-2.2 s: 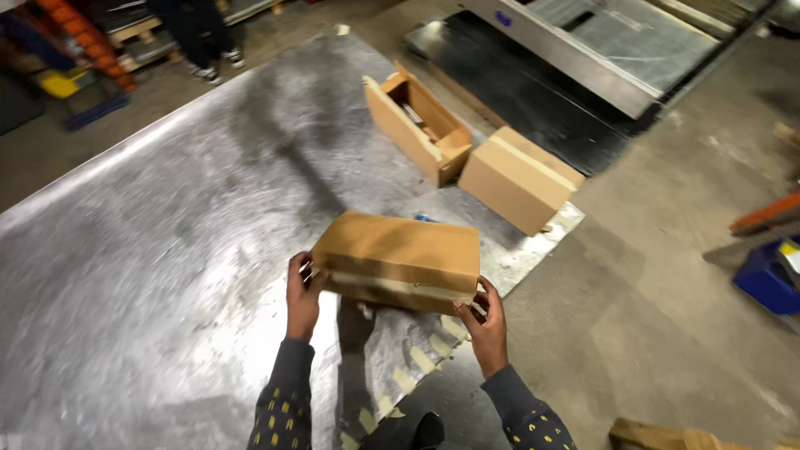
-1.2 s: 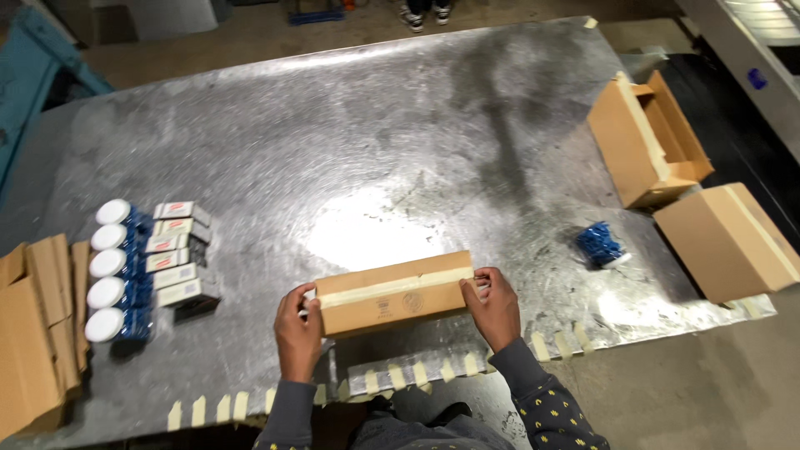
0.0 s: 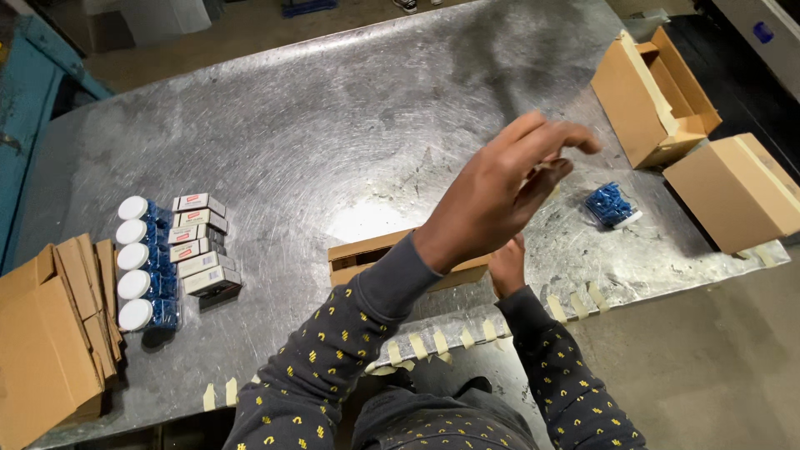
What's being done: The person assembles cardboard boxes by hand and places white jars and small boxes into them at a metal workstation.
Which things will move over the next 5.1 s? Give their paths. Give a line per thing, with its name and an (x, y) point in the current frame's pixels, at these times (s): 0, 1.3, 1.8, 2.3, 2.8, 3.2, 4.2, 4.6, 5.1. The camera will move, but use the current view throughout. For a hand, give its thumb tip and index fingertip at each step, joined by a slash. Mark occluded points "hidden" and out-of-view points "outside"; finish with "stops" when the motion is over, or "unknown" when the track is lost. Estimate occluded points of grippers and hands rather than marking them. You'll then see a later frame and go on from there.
long brown cardboard box: (388, 260) (399, 257) (399, 257) (399, 257) (399, 257) (399, 257) (404, 266) (414, 290) (417, 293)
masking tape strip: hidden (658, 327) (655, 320) (642, 327) (628, 292) stops
masking tape strip: hidden hidden hidden hidden hidden hidden (418, 315) (411, 265) (416, 270)
left hand: (564, 164)/(591, 151) (626, 277)/(632, 273) (622, 280)/(629, 275) (619, 283)/(623, 271) (588, 298)/(589, 287) (463, 289)/(464, 279) (315, 297)/(328, 288) (318, 284)/(329, 283) (331, 287)/(337, 277)
right hand: (467, 232)/(480, 215) (641, 380)/(633, 388) (632, 374)/(623, 381) (612, 390)/(610, 399) (583, 411)/(592, 414) (550, 353)/(545, 352) (488, 276)/(487, 253) (492, 269)/(492, 249) (462, 282)/(486, 253)

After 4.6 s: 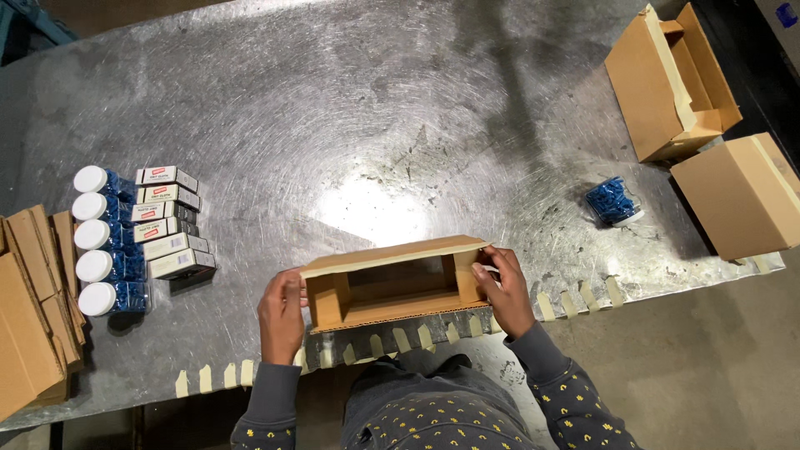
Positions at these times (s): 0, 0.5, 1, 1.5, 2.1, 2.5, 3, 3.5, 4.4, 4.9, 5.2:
long brown cardboard box: (396, 284) (399, 288) (395, 297) (391, 294) (383, 257) (379, 241) (371, 235) stops
masking tape strip: (394, 259) (397, 266) (394, 291) (387, 303) (369, 287) (411, 359) (603, 432) (651, 421) (630, 312) (622, 311) (617, 311)
left hand: (291, 277)/(304, 274) (305, 282)/(313, 271) (305, 284)/(310, 281) (301, 305)/(295, 310) (328, 309)/(326, 314) outside (554, 448)/(545, 439) (644, 329)/(641, 323) (626, 280)/(631, 274) (630, 274)/(626, 270) (628, 269)/(629, 263)
right hand: (479, 267)/(481, 244) (447, 281)/(474, 249) (440, 295)/(468, 254) (432, 298)/(462, 261) (420, 287)/(457, 254) (435, 255)/(457, 234) (492, 304)/(490, 286) (618, 376)/(593, 368) (604, 339)/(590, 345) (594, 346)/(582, 356) (589, 356)/(581, 366)

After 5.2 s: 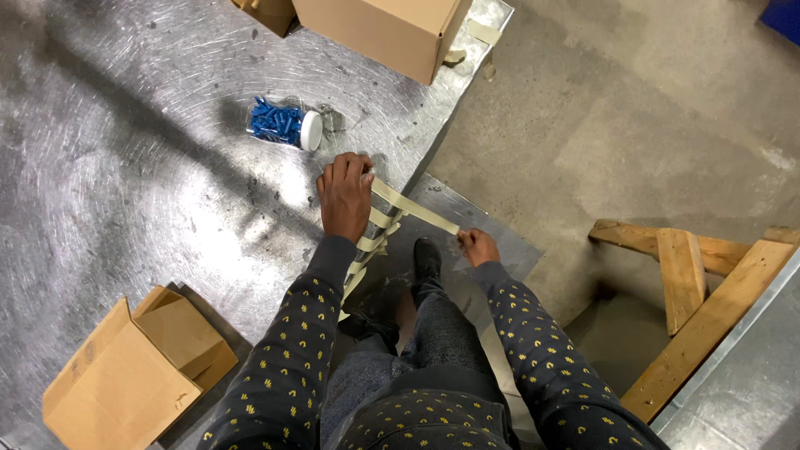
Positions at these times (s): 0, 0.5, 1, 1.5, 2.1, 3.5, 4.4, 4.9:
long brown cardboard box: (135, 369) (135, 369) (135, 369) (143, 376) (157, 356) (144, 402) (134, 421) outside
masking tape strip: (415, 209) (382, 192) stops
left hand: (374, 177)/(368, 172) (316, 283)/(316, 273) outside (111, 441)/(107, 434) outside/(119, 439) outside outside outside
right hand: (459, 230)/(460, 244) (422, 255)/(424, 266) (286, 323)/(276, 309) (206, 374)/(168, 337) (181, 333)/(192, 299) (197, 397)/(182, 345) (190, 370)/(174, 329) outside

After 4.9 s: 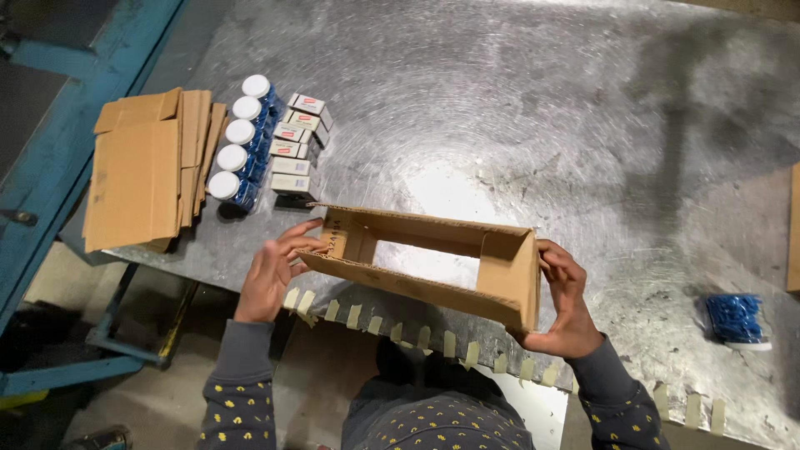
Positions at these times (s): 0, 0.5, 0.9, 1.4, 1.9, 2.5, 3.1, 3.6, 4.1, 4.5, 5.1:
long brown cardboard box: (422, 265) (432, 289) (452, 272) (460, 272) (429, 273) (330, 255) (267, 274) (128, 195) (130, 160) (142, 155) (142, 155)
left hand: (264, 241)/(319, 243) (359, 251)/(349, 267) (359, 254)/(358, 250) (363, 283)/(362, 251) (344, 296)/(350, 287) (248, 315)/(255, 298) (160, 305)/(174, 275) (103, 263)/(95, 261) (135, 220)/(128, 228) (143, 258)/(156, 271) (391, 301)/(393, 298)
right hand: (506, 329)/(546, 259) (497, 334)/(505, 276) (550, 280)/(543, 244) (548, 278)/(539, 249) (529, 280)/(513, 252) (431, 270)/(457, 231) (348, 253)/(342, 224) (325, 234)/(288, 220) (324, 273)/(299, 266) (373, 309)/(350, 291) (551, 414)/(537, 378)

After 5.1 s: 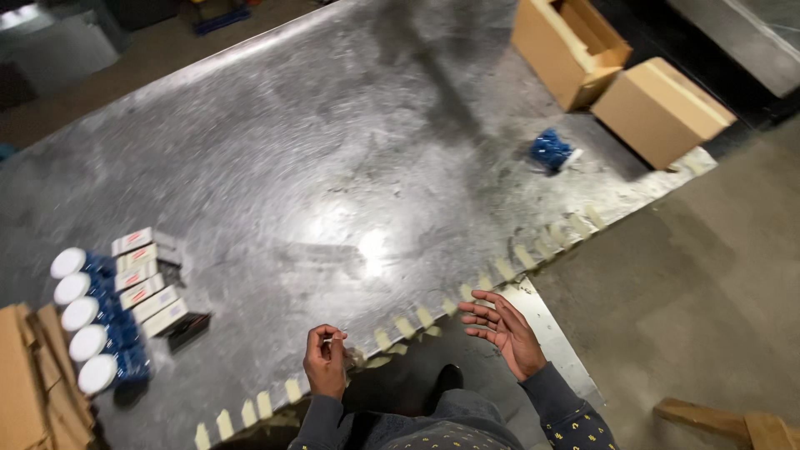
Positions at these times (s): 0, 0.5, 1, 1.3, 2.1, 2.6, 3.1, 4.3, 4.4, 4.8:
white-lidded jar of blue pieces: (554, 151) (554, 151) (554, 151) (554, 151) (496, 162) (336, 278) (201, 387) (122, 400) stops
left hand: (338, 336)/(338, 332) (379, 300)/(379, 296) (364, 283)/(369, 283) (372, 277)/(381, 280) (385, 303)/(376, 295) (353, 311)/(318, 296) (227, 380)/(183, 397) (189, 389)/(147, 405) (219, 368)/(179, 376) (364, 296)/(344, 279)
right hand: (498, 306)/(475, 292) (540, 280)/(540, 264) (547, 232)/(568, 216) (555, 191)/(574, 174) (495, 178)/(505, 150) (339, 292)/(331, 256) (233, 374)/(220, 337) (368, 318)/(363, 300) (394, 311)/(389, 293) (501, 307)/(496, 291)

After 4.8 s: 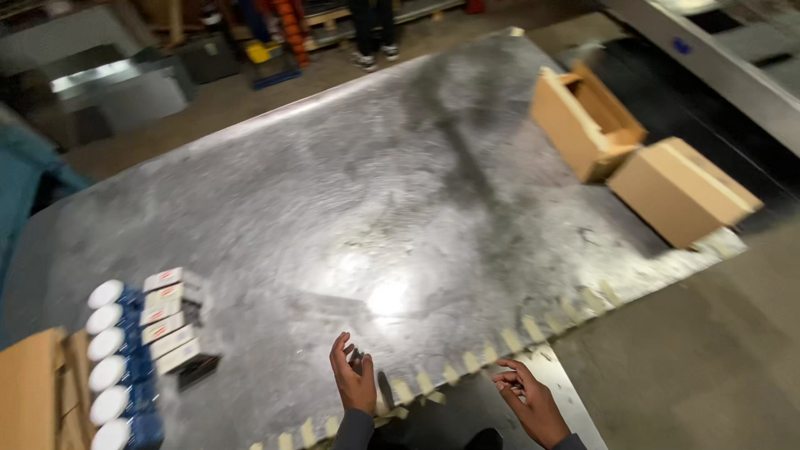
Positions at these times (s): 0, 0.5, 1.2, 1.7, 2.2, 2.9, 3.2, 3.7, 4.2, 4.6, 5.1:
open cardboard box with contents: (585, 122) (585, 122) (585, 122) (572, 125) (548, 149) (439, 254) (431, 265) (434, 267) (431, 274) (432, 281) (432, 281)
masking tape strip: (574, 110) (574, 110) (574, 110) (567, 110) (539, 128) (437, 256) (414, 274) (413, 297) (369, 341) (368, 429) (532, 434)
left hand: (365, 354)/(347, 335) (454, 326)/(449, 307) (450, 303)/(444, 287) (461, 305)/(456, 298) (470, 309)/(462, 302) (498, 298)/(477, 292) (475, 314)/(463, 314) (408, 329)/(405, 329) (355, 385)/(352, 376) outside (542, 448)/(551, 418)
right hand: (500, 381)/(497, 363) (583, 380)/(581, 366) (600, 212)/(603, 207) (576, 159)/(593, 139) (546, 182)/(548, 174) (481, 304)/(484, 297) (477, 320)/(468, 312) (483, 302)/(485, 293) (500, 280)/(505, 266) (493, 297)/(508, 266) (534, 407)/(494, 388)

